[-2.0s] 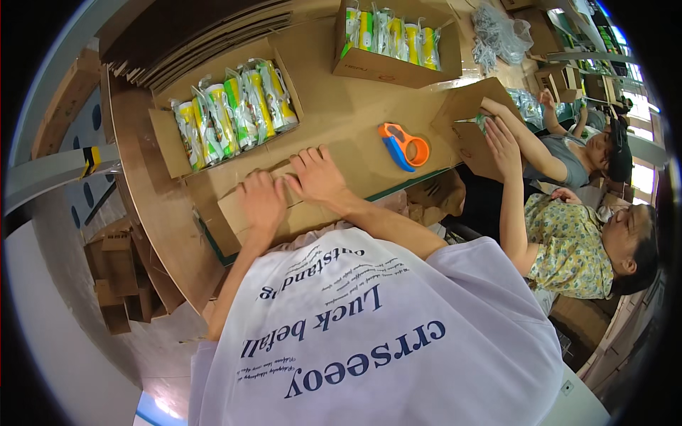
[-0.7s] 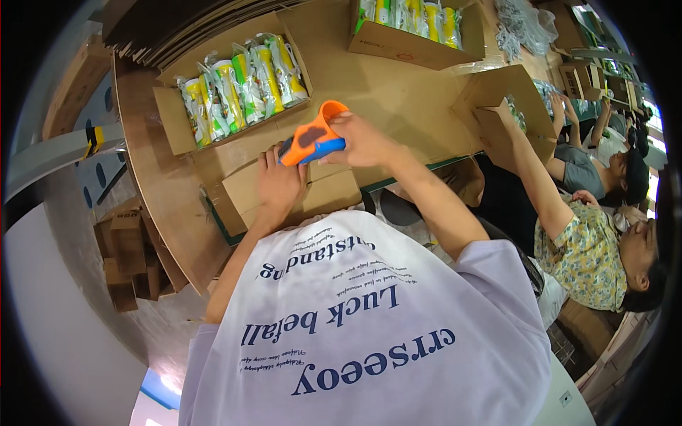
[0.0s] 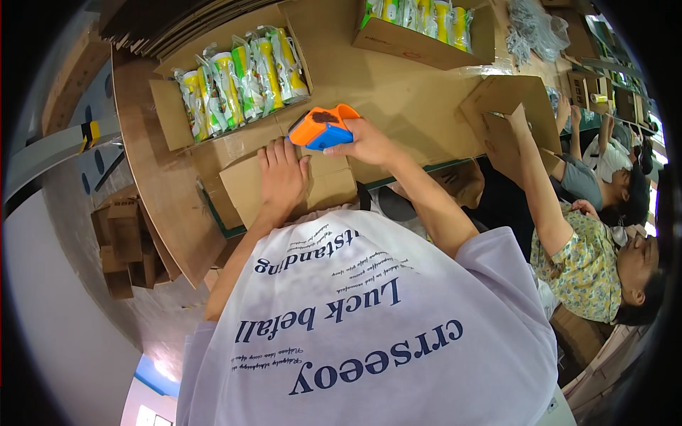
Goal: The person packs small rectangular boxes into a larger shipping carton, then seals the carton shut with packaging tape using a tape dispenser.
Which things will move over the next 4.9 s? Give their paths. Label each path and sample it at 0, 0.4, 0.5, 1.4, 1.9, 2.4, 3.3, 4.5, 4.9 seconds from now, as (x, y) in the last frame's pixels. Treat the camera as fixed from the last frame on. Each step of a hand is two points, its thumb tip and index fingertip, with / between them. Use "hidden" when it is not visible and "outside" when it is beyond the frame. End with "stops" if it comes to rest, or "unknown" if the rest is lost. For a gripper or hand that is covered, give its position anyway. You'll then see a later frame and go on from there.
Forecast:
orange and blue tape dispenser: (323, 128) (356, 155) (326, 170) (322, 176) (322, 180) (325, 183) (338, 213) (327, 191) (329, 193)
left hand: (303, 159)/(286, 138) (304, 155)/(290, 131) (302, 155)/(290, 132) (318, 141)/(313, 152) (315, 151)/(311, 151) (292, 113)/(287, 112) (309, 120)/(299, 118) (315, 114)/(308, 111) (316, 118)/(307, 103)
right hand: (327, 154)/(328, 137) (346, 178)/(340, 164) (331, 188)/(325, 174) (319, 196)/(316, 180) (319, 199)/(317, 186) (322, 204)/(317, 192) (340, 236)/(334, 213) (328, 207)/(330, 201) (329, 206)/(330, 203)

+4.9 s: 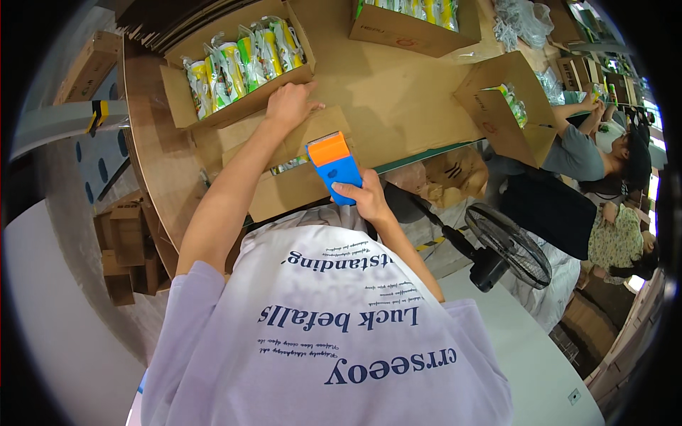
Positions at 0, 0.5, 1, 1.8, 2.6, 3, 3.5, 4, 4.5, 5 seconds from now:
orange and blue tape dispenser: (335, 167) (335, 169) (336, 166) (347, 188) (368, 281) (372, 287) (359, 270) (363, 253) (403, 123) (401, 127)
brown shipping carton with folded flaps: (291, 164) (291, 164) (289, 161) (292, 167) (304, 190) (303, 190) (305, 185) (309, 183) (299, 182) (296, 175)
left hand: (319, 107)/(309, 93) (312, 101)/(318, 102) (317, 98)/(327, 110) (310, 169)/(304, 136) (316, 202)/(307, 153) (319, 199)/(314, 159) (314, 204)/(312, 161) (310, 208)/(311, 164) (306, 200)/(300, 156) (298, 179)/(299, 149)
right hand: (335, 185)/(337, 184) (336, 185)/(335, 179) (338, 184)/(335, 175) (347, 203)/(344, 205) (369, 290)/(365, 293) (371, 292)/(366, 300) (361, 271)/(359, 289) (363, 245)/(370, 253) (389, 134)/(402, 138) (352, 167)/(355, 165)

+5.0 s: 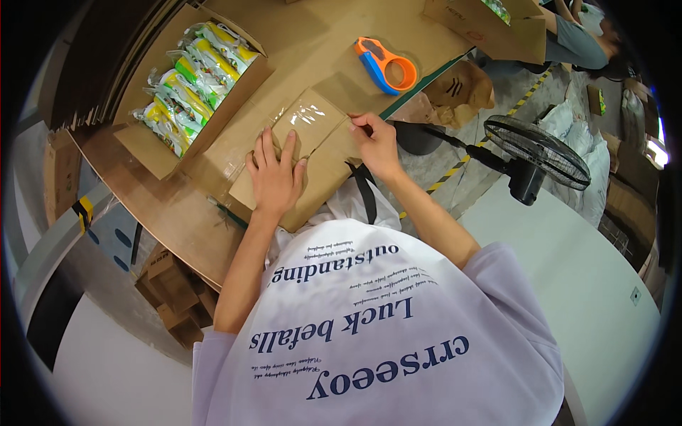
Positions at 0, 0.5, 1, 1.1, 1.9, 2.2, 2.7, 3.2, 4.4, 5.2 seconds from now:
orange and blue tape dispenser: (385, 66) (385, 66) (385, 66) (385, 66) (385, 66) (385, 66) (385, 66) (385, 66) (379, 52) (302, 133)
brown shipping carton with folded flaps: (297, 160) (298, 162) (299, 158) (294, 156) (298, 146) (294, 158) (280, 158) (280, 158) (284, 150) (304, 146)
left hand: (302, 162)/(289, 133) (301, 160)/(291, 134) (310, 168)/(291, 143) (309, 170)/(286, 143) (306, 173)/(287, 150) (304, 172)/(288, 148) (305, 162)/(294, 142) (274, 121)/(269, 122) (238, 185)/(233, 178) (262, 171)/(234, 158)
right hand: (351, 128)/(353, 123) (351, 124)/(357, 113) (341, 120)/(339, 111) (325, 107)/(327, 99) (316, 112)/(318, 103) (279, 123)/(279, 112) (286, 123)/(288, 111) (291, 142)/(279, 110) (364, 71)/(383, 71) (306, 158)/(305, 159)

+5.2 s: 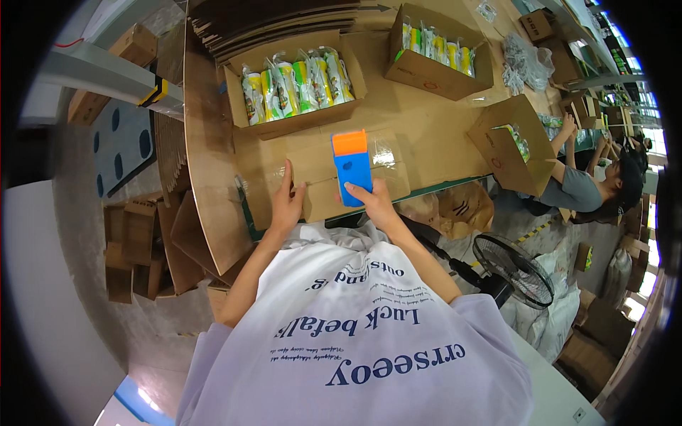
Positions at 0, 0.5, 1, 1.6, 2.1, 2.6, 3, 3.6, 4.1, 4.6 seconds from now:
orange and blue tape dispenser: (353, 166) (355, 176) (329, 188) (330, 204) (331, 220) (324, 182) (325, 200) (321, 189) (323, 195) (327, 204)
left hand: (300, 181)/(285, 158) (308, 175)/(311, 152) (297, 161)/(298, 139) (293, 207)/(300, 185) (302, 214)/(314, 200) (319, 150)/(317, 153) (311, 130)/(310, 131) (313, 135)/(311, 129) (308, 147)/(315, 143) (299, 173)/(298, 173)
right hand: (347, 184)/(343, 186) (351, 188)/(346, 190) (329, 216)/(335, 209) (329, 223)/(339, 211) (326, 239)/(332, 230) (323, 197)/(326, 209) (326, 212)/(326, 221) (322, 194)/(325, 209) (325, 201)/(327, 211) (331, 212)/(332, 221)

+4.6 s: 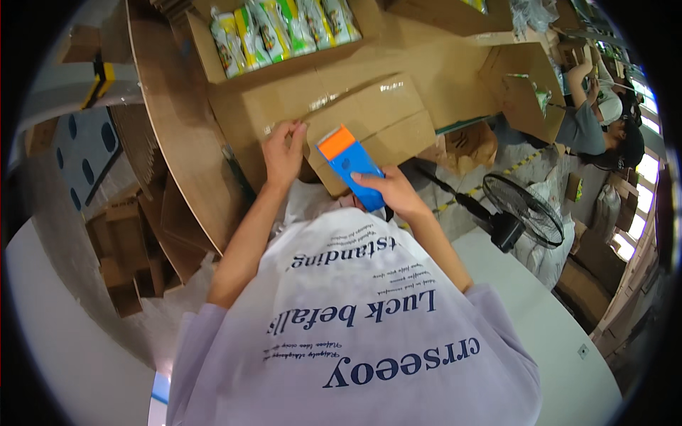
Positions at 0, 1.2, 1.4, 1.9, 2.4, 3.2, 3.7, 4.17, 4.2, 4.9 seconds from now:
orange and blue tape dispenser: (351, 166) (397, 222) (397, 241) (373, 210) (463, 131) (458, 116) (454, 106) stops
brown shipping carton with folded flaps: (369, 132) (368, 138) (371, 139) (372, 141) (369, 138) (362, 136) (367, 136) (365, 133) (363, 133) (340, 130)
left hand: (302, 129)/(300, 128) (321, 164)/(309, 143) (316, 160)/(301, 135) (309, 159)/(297, 136) (307, 159)/(296, 135) (298, 157)/(290, 133) (302, 151)/(289, 130) (285, 143)/(303, 137) (286, 144)/(305, 137) (268, 136)/(279, 134)
right hand: (356, 175)/(354, 182) (398, 236)/(401, 244) (400, 251)/(404, 261) (377, 214)/(382, 229) (442, 134)/(451, 137) (385, 161)/(372, 148) (407, 162)/(403, 166) (301, 150)/(303, 113) (302, 151)/(301, 115) (399, 75)/(385, 89)

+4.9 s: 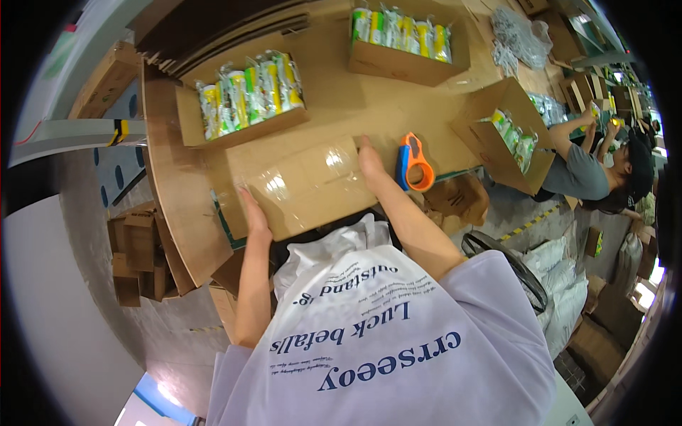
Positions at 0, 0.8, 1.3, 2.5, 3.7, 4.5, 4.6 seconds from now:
orange and blue tape dispenser: (413, 163) (404, 151) (374, 146) (320, 206) (309, 187) stops
brown shipping carton with folded flaps: (306, 186) (295, 177) (305, 183) stops
left hand: (241, 187)/(258, 185) (331, 167)/(317, 138) (305, 163)/(296, 143) (287, 202)/(290, 199) (269, 183)/(272, 183) (234, 184)/(232, 177) (232, 184)/(226, 177)
right hand: (362, 135)/(357, 148) (391, 166)/(404, 163) (377, 169)/(374, 164) (336, 216)/(345, 202) (317, 188)/(339, 188) (309, 187)/(332, 183) (310, 186)/(332, 183)

